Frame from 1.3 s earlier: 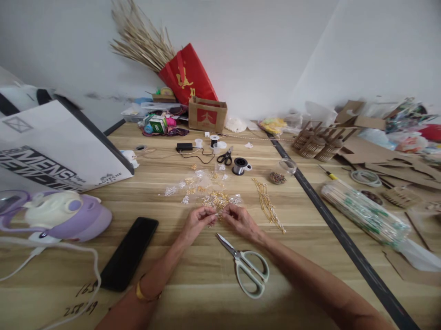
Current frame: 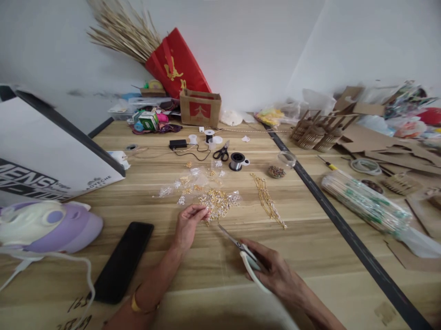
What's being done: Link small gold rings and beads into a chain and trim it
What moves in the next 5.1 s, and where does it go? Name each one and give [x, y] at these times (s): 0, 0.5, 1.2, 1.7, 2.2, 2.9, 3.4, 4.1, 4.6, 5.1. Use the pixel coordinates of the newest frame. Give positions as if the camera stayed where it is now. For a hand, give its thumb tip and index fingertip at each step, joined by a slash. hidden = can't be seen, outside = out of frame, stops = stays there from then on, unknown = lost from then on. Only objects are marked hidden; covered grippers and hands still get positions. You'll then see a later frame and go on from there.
white-handled scissors: [247, 255] [238, 263] [236, 246] [236, 245] [237, 246] [233, 241] [234, 242] [251, 241] [261, 254] [261, 254]
short gold ring and bead chain: [208, 216] [207, 216] [216, 217] [217, 219] [218, 219] [216, 221] [220, 223] [217, 219] stops
left hand: [208, 211]/[205, 209] [208, 211]/[205, 210] [217, 218]/[216, 219] [219, 220]/[218, 221] [221, 220]/[219, 221] [220, 222]/[219, 220] [224, 227]/[222, 227] [218, 220]/[215, 218] stops
right hand: [247, 275]/[238, 243] [231, 274]/[226, 259] [232, 251]/[223, 245] [233, 250]/[224, 241] [232, 248]/[224, 243] [235, 252]/[234, 229] [236, 252]/[234, 230] [255, 250]/[251, 236] [216, 230]/[215, 211] [223, 216]/[222, 218]

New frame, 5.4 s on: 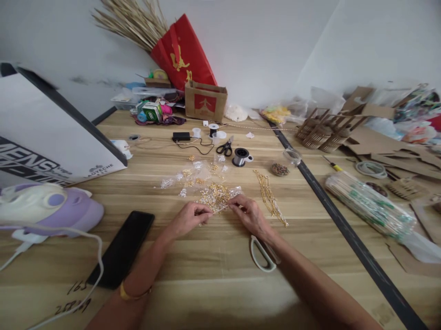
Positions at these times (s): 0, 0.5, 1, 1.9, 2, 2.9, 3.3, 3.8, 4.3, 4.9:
short gold ring and bead chain: [220, 209] [214, 221] [214, 225] [217, 223] [217, 224] [226, 223] [225, 222] [223, 219] [223, 220] [227, 224]
left hand: [213, 215]/[213, 219] [202, 225]/[208, 223] [198, 227]/[199, 232] [199, 222]/[199, 226] [198, 223]/[198, 224] [228, 227]/[228, 226] [228, 220]/[225, 224] [224, 211]/[223, 214] [219, 209]/[215, 210] [214, 226]/[214, 227]
right hand: [230, 205]/[227, 207] [228, 223]/[228, 229] [230, 225]/[231, 228] [237, 224]/[237, 227] [237, 223]/[237, 227] [231, 225]/[230, 228] [241, 217]/[241, 220] [219, 237]/[219, 235] [229, 231]/[228, 235] [244, 225]/[241, 226]

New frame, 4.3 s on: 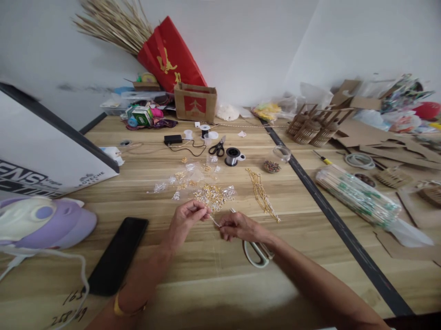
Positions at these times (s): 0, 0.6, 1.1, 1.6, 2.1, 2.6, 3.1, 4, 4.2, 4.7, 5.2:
left hand: [209, 210]/[206, 212] [206, 227]/[206, 228] [202, 231]/[203, 232] [201, 230]/[204, 233] [202, 228]/[203, 234] [200, 231]/[204, 235] [201, 232]/[204, 236] [206, 231]/[207, 234] [206, 229]/[207, 233] [204, 231]/[206, 236] [203, 232]/[204, 237]
right hand: [220, 232]/[220, 235] [236, 224]/[234, 225] [234, 217]/[234, 219] [234, 211]/[234, 213] [237, 207]/[236, 209] [238, 208]/[241, 209] [219, 222]/[217, 222] [225, 218]/[223, 219] [227, 217]/[225, 218] stops

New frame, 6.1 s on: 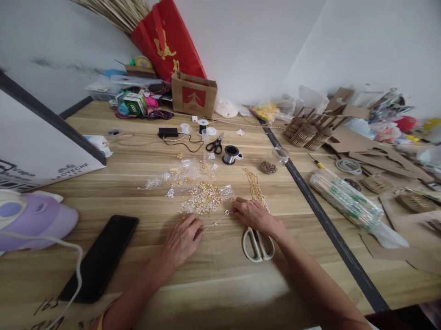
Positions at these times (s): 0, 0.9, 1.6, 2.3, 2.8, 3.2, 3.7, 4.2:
left hand: [201, 228]/[202, 231] [226, 233]/[228, 217] [226, 232]/[228, 216] [227, 233]/[229, 217] [227, 233]/[229, 217] [221, 221]/[226, 215] [204, 220]/[207, 221] [203, 231]/[204, 235]
right hand: [236, 211]/[236, 214] [237, 214]/[237, 217] [237, 215]/[238, 218] [241, 212]/[237, 212] [238, 214]/[239, 215] [238, 219]/[239, 221] [229, 213]/[228, 215] [227, 213]/[227, 214]

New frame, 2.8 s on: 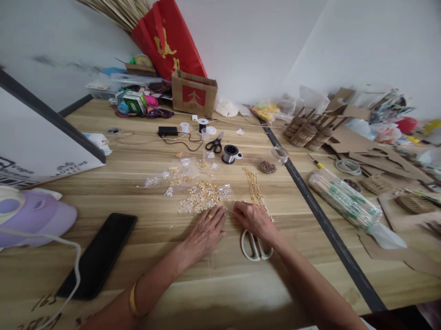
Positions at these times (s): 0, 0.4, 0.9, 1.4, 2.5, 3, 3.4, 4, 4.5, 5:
thin clear beading thread: hidden hidden hidden hidden hidden hidden [234, 177] [238, 187] [234, 199] [228, 224]
left hand: [225, 232]/[227, 216] [219, 220]/[224, 214] [202, 218]/[205, 219] [201, 230]/[202, 234] [201, 226]/[202, 231] [201, 226]/[202, 232] [201, 225]/[203, 230] [227, 203]/[230, 190] [223, 209]/[219, 213] [218, 232]/[219, 218]
right hand: [236, 213]/[237, 215] [237, 218]/[238, 220] [227, 212]/[227, 214] [225, 212]/[226, 213] [227, 209]/[227, 210] [242, 194]/[241, 197] [240, 181]/[234, 182] [244, 188]/[243, 193] [252, 196]/[252, 201] [241, 226]/[244, 235]

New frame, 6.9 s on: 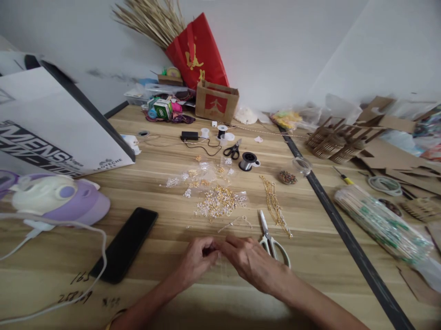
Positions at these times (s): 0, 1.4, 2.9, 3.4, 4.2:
thin clear beading thread: [217, 247] [220, 237] [213, 246] [214, 246] [218, 240]
left hand: [219, 254]/[218, 258] [214, 242]/[217, 247] [210, 212]/[212, 217] [211, 211]/[213, 215] [215, 207]/[212, 206]
right hand: [232, 253]/[215, 249] [230, 245]/[225, 248] [216, 251]/[213, 253] [217, 251]/[213, 254] [220, 243]/[218, 248]

